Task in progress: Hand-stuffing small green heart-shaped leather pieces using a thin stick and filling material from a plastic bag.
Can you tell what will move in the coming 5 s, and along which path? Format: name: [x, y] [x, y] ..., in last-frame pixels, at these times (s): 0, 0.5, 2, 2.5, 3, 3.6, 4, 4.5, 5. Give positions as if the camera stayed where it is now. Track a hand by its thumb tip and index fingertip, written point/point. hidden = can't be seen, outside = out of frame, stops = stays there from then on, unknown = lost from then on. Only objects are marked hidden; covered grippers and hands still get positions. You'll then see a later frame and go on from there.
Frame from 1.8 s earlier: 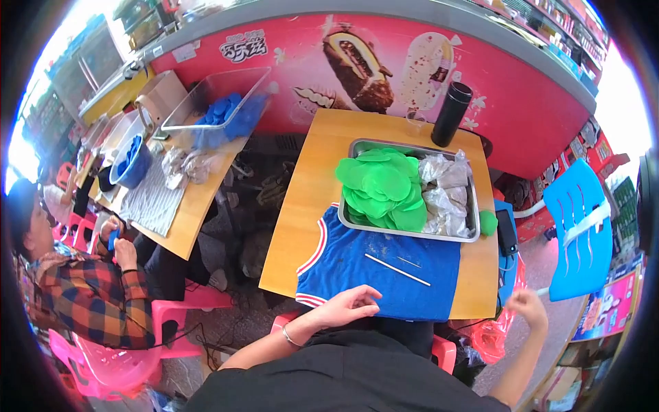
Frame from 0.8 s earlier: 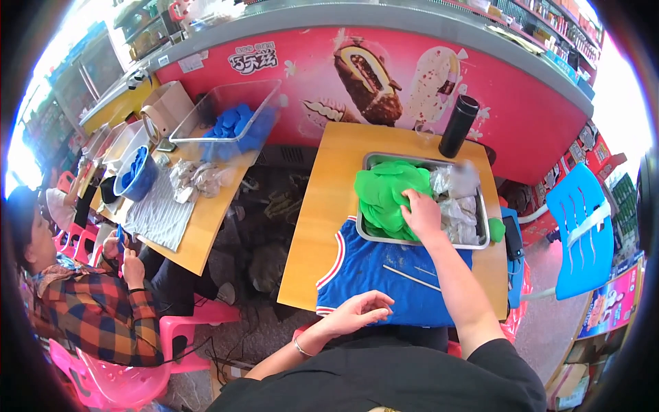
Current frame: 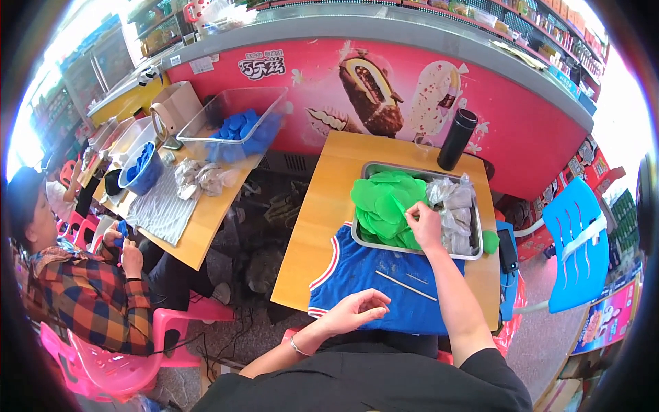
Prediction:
green heart-shaped leather piece: [399, 206] [406, 207] [387, 251] [373, 260] [375, 264] [378, 275] [378, 277] [381, 299] [373, 274]
left hand: [386, 309]/[391, 300] [386, 300]/[390, 291] [389, 263]/[386, 260] [370, 255]/[367, 252] [378, 269]/[376, 268] [366, 267]/[368, 274] [383, 288]/[381, 279] [382, 309]/[385, 305] [375, 283]/[380, 275]
right hand: [409, 212]/[414, 210] [412, 222]/[417, 217] [396, 247]/[405, 242] [382, 273]/[388, 263] [391, 260]/[393, 253] [387, 268]/[386, 264] [385, 265]/[388, 261] [385, 280]/[389, 268] [388, 275]/[387, 264]

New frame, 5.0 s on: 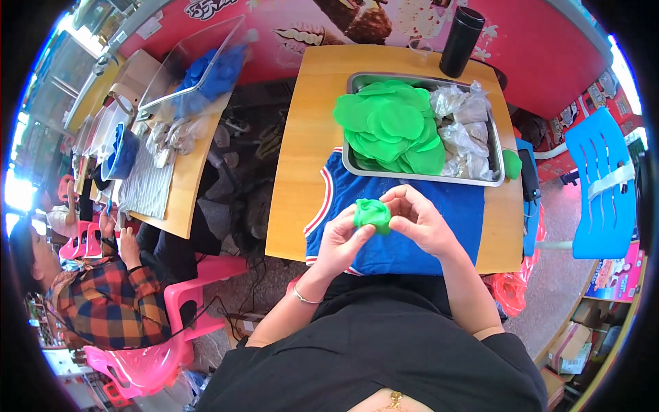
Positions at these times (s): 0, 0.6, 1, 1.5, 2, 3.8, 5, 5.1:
green heart-shaped leather piece: [372, 215] [376, 222] [380, 225] [383, 235] [382, 220] [385, 214] [395, 206] [392, 206]
left hand: [376, 226]/[382, 215] [374, 219]/[368, 206] [373, 221]/[369, 214] [370, 237]/[376, 233] [375, 228]/[379, 225] [376, 221]/[371, 217] [378, 214]/[373, 209] [385, 217]/[372, 202]
right hand: [391, 216]/[389, 201] [382, 240]/[386, 215] [392, 238]/[392, 223] [399, 232]/[401, 223] [398, 218]/[402, 210] [400, 200]/[397, 196] [402, 197]/[408, 209] [400, 198]/[405, 211]

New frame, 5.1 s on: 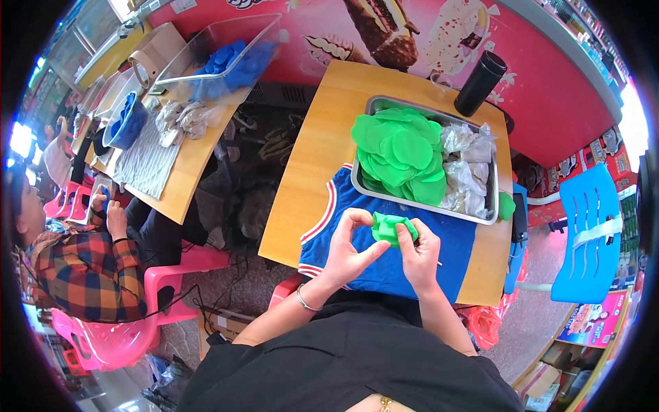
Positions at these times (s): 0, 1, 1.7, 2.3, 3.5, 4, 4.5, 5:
green heart-shaped leather piece: [392, 229] [359, 261] [358, 227] [349, 222] [362, 245] [367, 250] stops
thin wooden stick: [392, 232] [392, 232] [401, 236] [402, 231] [388, 254] [394, 259] [395, 255] hidden
left hand: [384, 238]/[374, 222] [375, 259]/[372, 251] [350, 208]/[358, 213] [340, 203]/[351, 204] [378, 241]/[381, 229] [378, 245]/[384, 229] [376, 242]/[387, 234] [370, 233]/[384, 228]
right hand: [401, 222]/[403, 235] [379, 263]/[388, 256] [400, 247]/[405, 233] [418, 240]/[419, 232] [384, 253]/[386, 246] [388, 257]/[390, 254] stops

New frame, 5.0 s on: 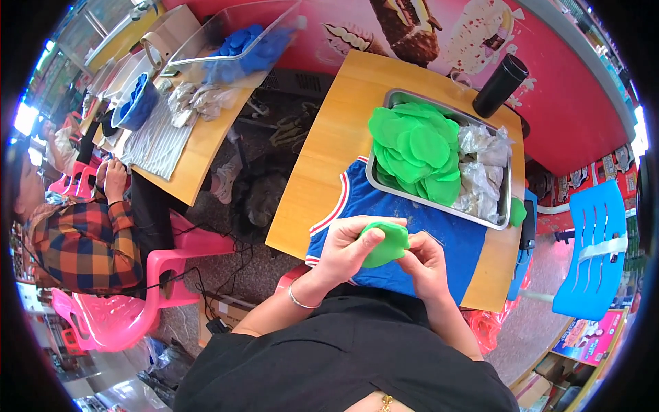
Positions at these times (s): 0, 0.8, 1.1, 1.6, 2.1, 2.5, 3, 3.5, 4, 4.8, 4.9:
green heart-shaped leather piece: [384, 243] [388, 237] [379, 236] [404, 252] [403, 239] [404, 239] [404, 240] [402, 227] [407, 230] [394, 239] [399, 241]
left hand: [384, 229]/[399, 225] [382, 218]/[397, 214] [358, 206]/[380, 205] [389, 236]/[404, 220] [384, 231]/[392, 225] [385, 237]/[391, 227] [387, 241]/[395, 229] [391, 221]/[394, 218] [394, 225]/[399, 225] [390, 228]/[396, 216] [390, 233]/[394, 225]
right hand: [400, 254]/[402, 246] [403, 245]/[406, 239] [403, 248]/[406, 244] [401, 256]/[404, 254] [401, 253]/[404, 249] [403, 252]/[404, 246] [408, 252]/[411, 248] [415, 242]/[418, 240] [411, 243]/[414, 240] [410, 244]/[409, 241] [415, 244]/[415, 239]

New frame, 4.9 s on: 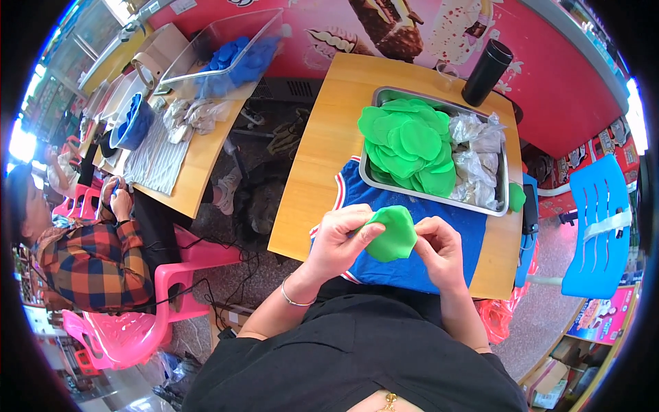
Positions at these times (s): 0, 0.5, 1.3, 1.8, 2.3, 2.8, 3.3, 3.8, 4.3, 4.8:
green heart-shaped leather piece: [391, 234] [384, 242] [383, 243] [385, 239] [379, 227] [362, 225] [353, 239] [340, 232] stops
thin wooden stick: hidden hidden hidden [407, 243] [401, 230] [412, 236] [391, 230] stops
clear plastic bag of filling: hidden hidden hidden hidden hidden hidden [470, 167] [436, 230] [426, 244] [399, 215]
left hand: [385, 227]/[389, 219] [389, 239]/[392, 229] [393, 248]/[400, 236] [377, 226]/[394, 213] [367, 215]/[385, 203] [358, 209]/[365, 198] [358, 227]/[360, 212] [428, 266]/[428, 206] [419, 239]/[438, 241] [386, 213]/[410, 203]
right hand: [412, 237]/[412, 232] [408, 242]/[409, 238] [403, 246]/[404, 243] [414, 241]/[414, 236] [409, 236]/[409, 232] [432, 235]/[431, 229] [479, 165]/[485, 161] [446, 204]/[444, 200] [448, 192]/[447, 179] [430, 220]/[424, 211]

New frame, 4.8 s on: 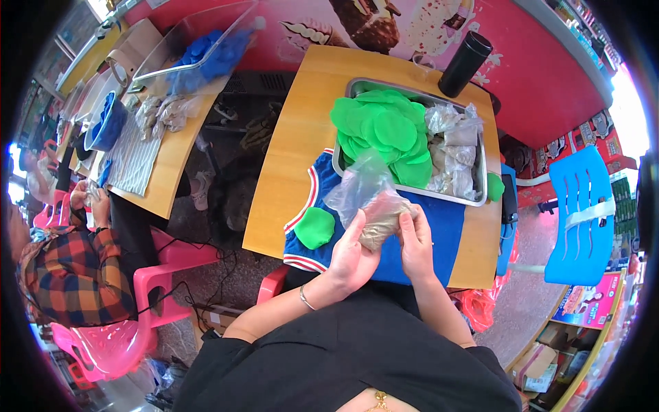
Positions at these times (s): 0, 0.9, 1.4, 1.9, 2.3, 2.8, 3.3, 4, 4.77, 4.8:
clear plastic bag of filling: [375, 208] [408, 236] [397, 221] [400, 217] [393, 218] [389, 227] [388, 226] [393, 254] [402, 235] [402, 235]
left hand: [361, 206]/[385, 195] [367, 217]/[398, 212] [342, 209]/[399, 206] [368, 221]/[399, 210] [376, 217]/[393, 206] [365, 222]/[384, 208] [362, 208]/[393, 201] [386, 237]/[402, 226] [320, 223]/[330, 200] [320, 223]/[330, 202]
right hand: [407, 212]/[400, 203] [413, 195]/[422, 199] [416, 188]/[424, 193] [411, 192]/[414, 196] [421, 197]/[416, 195] [425, 208]/[419, 204] [401, 203]/[398, 199] [430, 216]/[412, 196] [399, 248]/[392, 237] [398, 247]/[393, 236]

